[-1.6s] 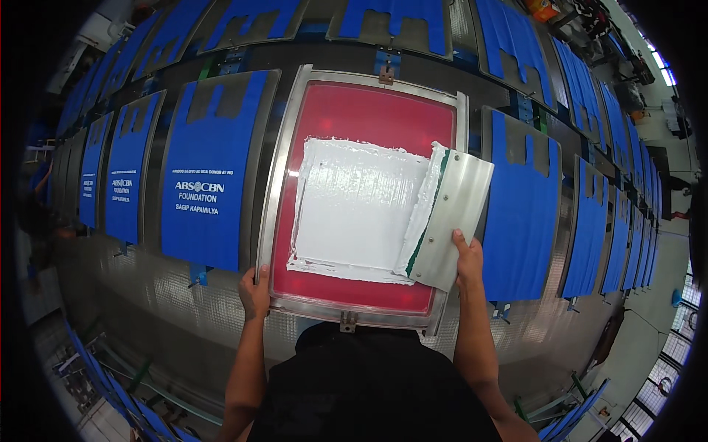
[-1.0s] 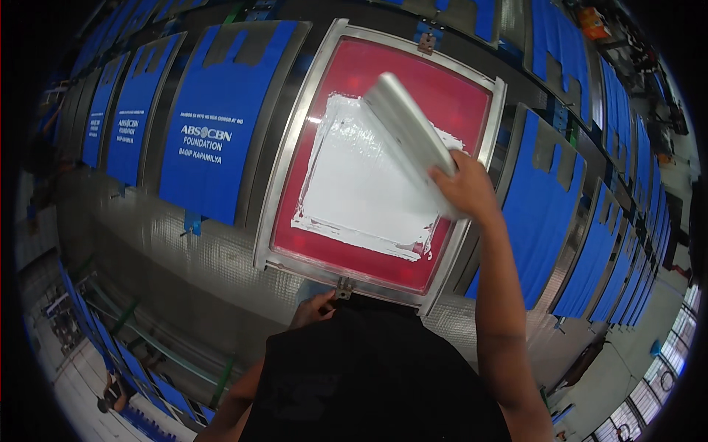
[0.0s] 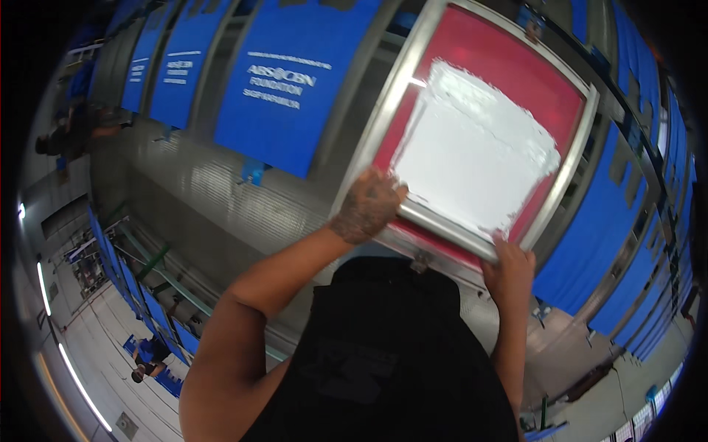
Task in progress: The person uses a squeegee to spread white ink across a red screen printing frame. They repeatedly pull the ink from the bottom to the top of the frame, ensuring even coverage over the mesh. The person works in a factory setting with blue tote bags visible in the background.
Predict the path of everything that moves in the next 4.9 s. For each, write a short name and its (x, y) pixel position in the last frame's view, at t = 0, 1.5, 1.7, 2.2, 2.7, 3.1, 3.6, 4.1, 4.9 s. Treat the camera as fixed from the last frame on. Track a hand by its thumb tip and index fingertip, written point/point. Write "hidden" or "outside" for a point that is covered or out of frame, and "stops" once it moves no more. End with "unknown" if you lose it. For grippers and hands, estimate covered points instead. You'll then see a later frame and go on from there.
red screen printing frame: (473, 138) (473, 138) (473, 138) (473, 138) (473, 138) (468, 144) (470, 150) (470, 144) (530, 198)
metal squeegee with green blade: (442, 224) (497, 125) (444, 225) (507, 108) (504, 88) (496, 84) (452, 184) (524, 182) (581, 250)
left hand: (392, 197)/(395, 189) (445, 108)/(439, 97) (384, 191)/(389, 181) (457, 85)/(456, 67) (425, 176)/(417, 176) (414, 272)/(399, 277) (418, 274)/(408, 279) (412, 266)/(399, 264) (410, 215)/(398, 216)
right hand: (486, 263)/(493, 244) (535, 180)/(546, 169) (496, 251)/(502, 244) (547, 154)/(558, 148) (543, 132)/(557, 111) (532, 121)/(535, 102) (498, 222)/(497, 201) (522, 222)/(530, 214) (581, 268)/(572, 260)

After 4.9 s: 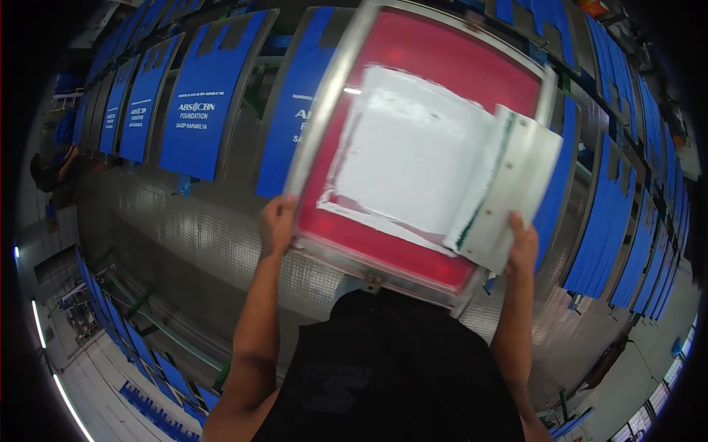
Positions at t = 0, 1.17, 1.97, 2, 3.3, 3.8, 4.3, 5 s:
red screen printing frame: (415, 149) (507, 170) (499, 174) (504, 175) (513, 174) stops
metal squeegee with green blade: (509, 190) (556, 190) (486, 247) (486, 248) (506, 225) (522, 161) (513, 180) (520, 124)
left hand: (292, 196)/(292, 203) (427, 270)/(419, 262) (466, 299)/(452, 294) (467, 296)/(454, 288) (446, 208)/(452, 197) (479, 150)/(476, 140) (466, 170)/(469, 156) (477, 218)/(464, 222)
right hand: (514, 210)/(505, 208) (559, 213)/(558, 208) (529, 262)/(523, 249) (525, 265)/(520, 251) (546, 246)/(552, 236) (554, 199)/(561, 191) (550, 208)/(554, 199) (556, 154)/(559, 137)

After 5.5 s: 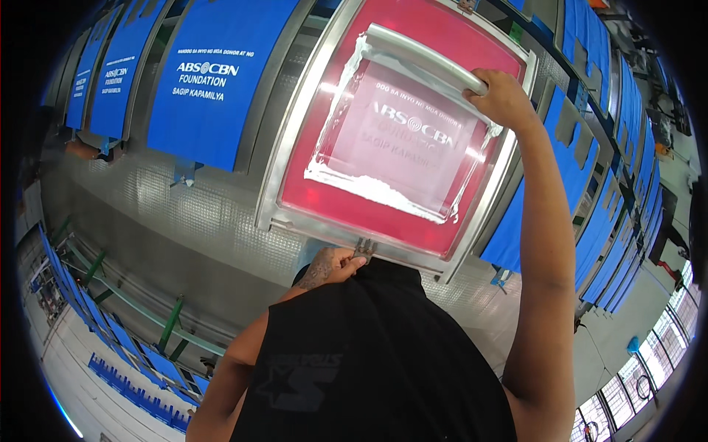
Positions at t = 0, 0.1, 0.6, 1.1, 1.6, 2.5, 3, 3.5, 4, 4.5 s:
red screen printing frame: (403, 124) (400, 127) (403, 123) (410, 117) (420, 138) (532, 196) (536, 194) (514, 185) (539, 195) (539, 195)
metal squeegee with green blade: (427, 62) (423, 69) (366, 205) (490, 165) (492, 177) (562, 233) (571, 223) (545, 189) (511, 260) (514, 265)
left hand: (364, 259)/(355, 268) (366, 262)/(357, 270) (363, 251)/(354, 255) (317, 219)/(302, 215) (248, 177)/(250, 193) (447, 232)/(428, 234) (463, 265)/(453, 256) (479, 290)/(474, 289) (500, 280)/(496, 260) (486, 257)/(492, 255)
right hand: (470, 94)/(469, 78) (469, 101)/(470, 88) (412, 235)/(412, 218) (490, 178)/(486, 178) (500, 195)/(486, 192) (563, 245)/(554, 240) (569, 239)/(564, 233) (556, 211)/(559, 201) (533, 277)/(531, 264) (532, 280)/(537, 271)

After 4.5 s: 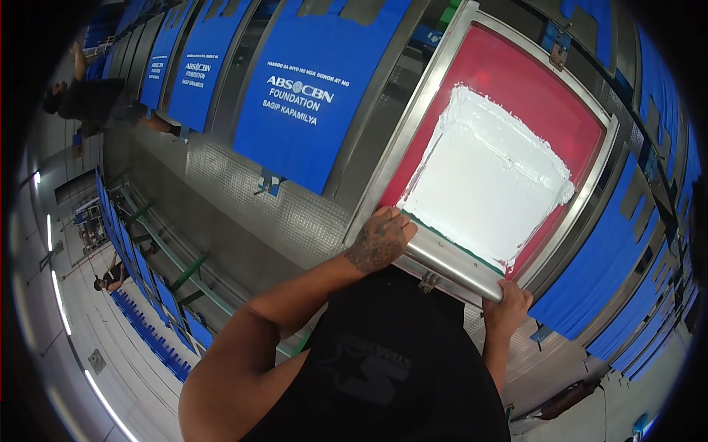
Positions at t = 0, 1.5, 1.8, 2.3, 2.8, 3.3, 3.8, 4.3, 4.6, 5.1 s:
red screen printing frame: (492, 157) (492, 157) (492, 157) (492, 157) (484, 169) (478, 176) (485, 170) (488, 173) (493, 189) (576, 260)
metal squeegee with green blade: (451, 261) (446, 260) (506, 160) (529, 121) (522, 108) (514, 128) (450, 238) (545, 230) (555, 242) (604, 313)
left hand: (400, 235)/(406, 233) (397, 229)/(401, 216) (457, 134)/(464, 117) (488, 98)/(486, 67) (424, 290)/(413, 293) (426, 295)/(414, 301) (423, 283)/(413, 286) (345, 194)/(335, 195) (351, 214)/(346, 219) (500, 279)/(485, 267)
right hand: (490, 294)/(499, 284) (492, 287)/(499, 277) (545, 203)/(557, 194) (567, 171)/(578, 159) (554, 143)/(561, 120) (546, 173)/(553, 159) (482, 280)/(491, 267) (548, 244)/(537, 242) (559, 259)/(547, 254) (602, 323)/(595, 315)

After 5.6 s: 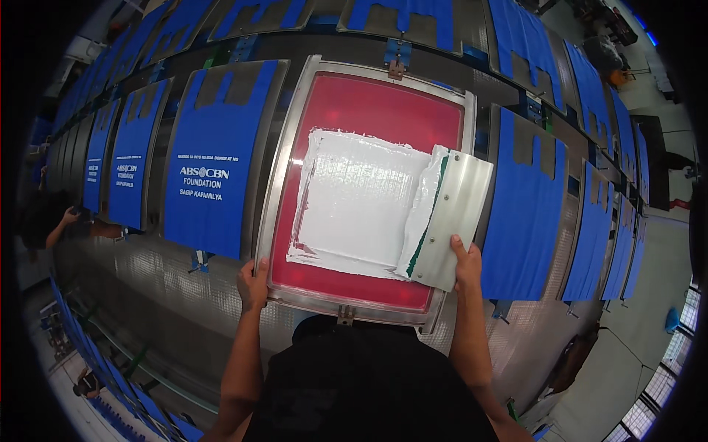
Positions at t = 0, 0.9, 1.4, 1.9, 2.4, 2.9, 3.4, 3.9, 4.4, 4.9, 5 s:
metal squeegee with green blade: (451, 221) (369, 162) (351, 267) (390, 281) (412, 288) (411, 286) (375, 274) (365, 277) (363, 283) (390, 159) (385, 174)
left hand: (266, 256)/(264, 268) (357, 317)/(356, 317) (353, 322)/(347, 319) (274, 293)/(273, 297) (269, 287)/(270, 285) (270, 300)/(271, 294) (274, 281)/(267, 258) (312, 271)/(309, 256) (310, 282)/(310, 271) (338, 159)/(332, 149) (333, 166)/(325, 157)
right hand: (454, 234)/(449, 235) (408, 186)/(402, 171) (402, 285)/(391, 268) (419, 295)/(414, 279) (431, 295)/(429, 282) (430, 292)/(428, 282) (415, 290)/(413, 278) (422, 293)/(422, 280) (417, 301)/(419, 287) (443, 190)/(449, 179) (443, 196)/(449, 185)

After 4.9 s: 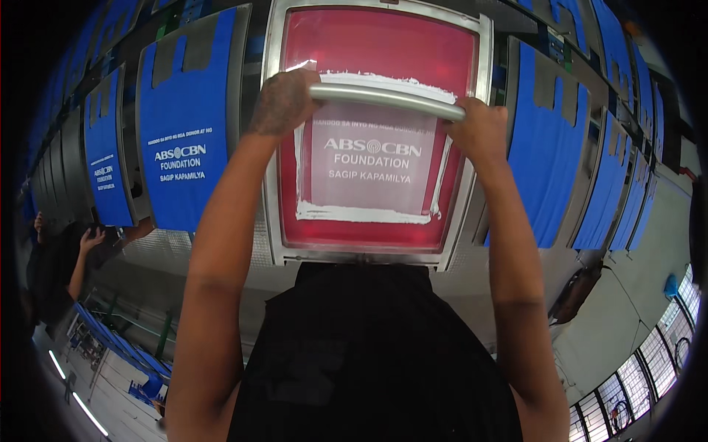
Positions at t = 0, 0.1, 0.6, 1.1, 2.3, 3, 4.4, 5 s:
red screen printing frame: (374, 133) (374, 133) (374, 133) (374, 133) (373, 135) (371, 135) (512, 171) (516, 162)
metal squeegee with green blade: (385, 102) (380, 120) (380, 119) (372, 204) (368, 72) (354, 230) (573, 204) (569, 189)
left hand: (322, 108)/(313, 97) (317, 116)/(306, 108) (317, 120)/(311, 107) (306, 206)/(310, 198) (367, 275)/(361, 286) (367, 269)/(363, 278) (433, 231)/(423, 223) (443, 235)/(430, 233)
right hand: (450, 136)/(458, 123) (452, 143)/(458, 131) (444, 143)/(454, 126) (432, 220)/(436, 208) (415, 90)/(415, 72) (401, 246)/(395, 235) (577, 213)/(566, 211) (573, 199)/(563, 197)

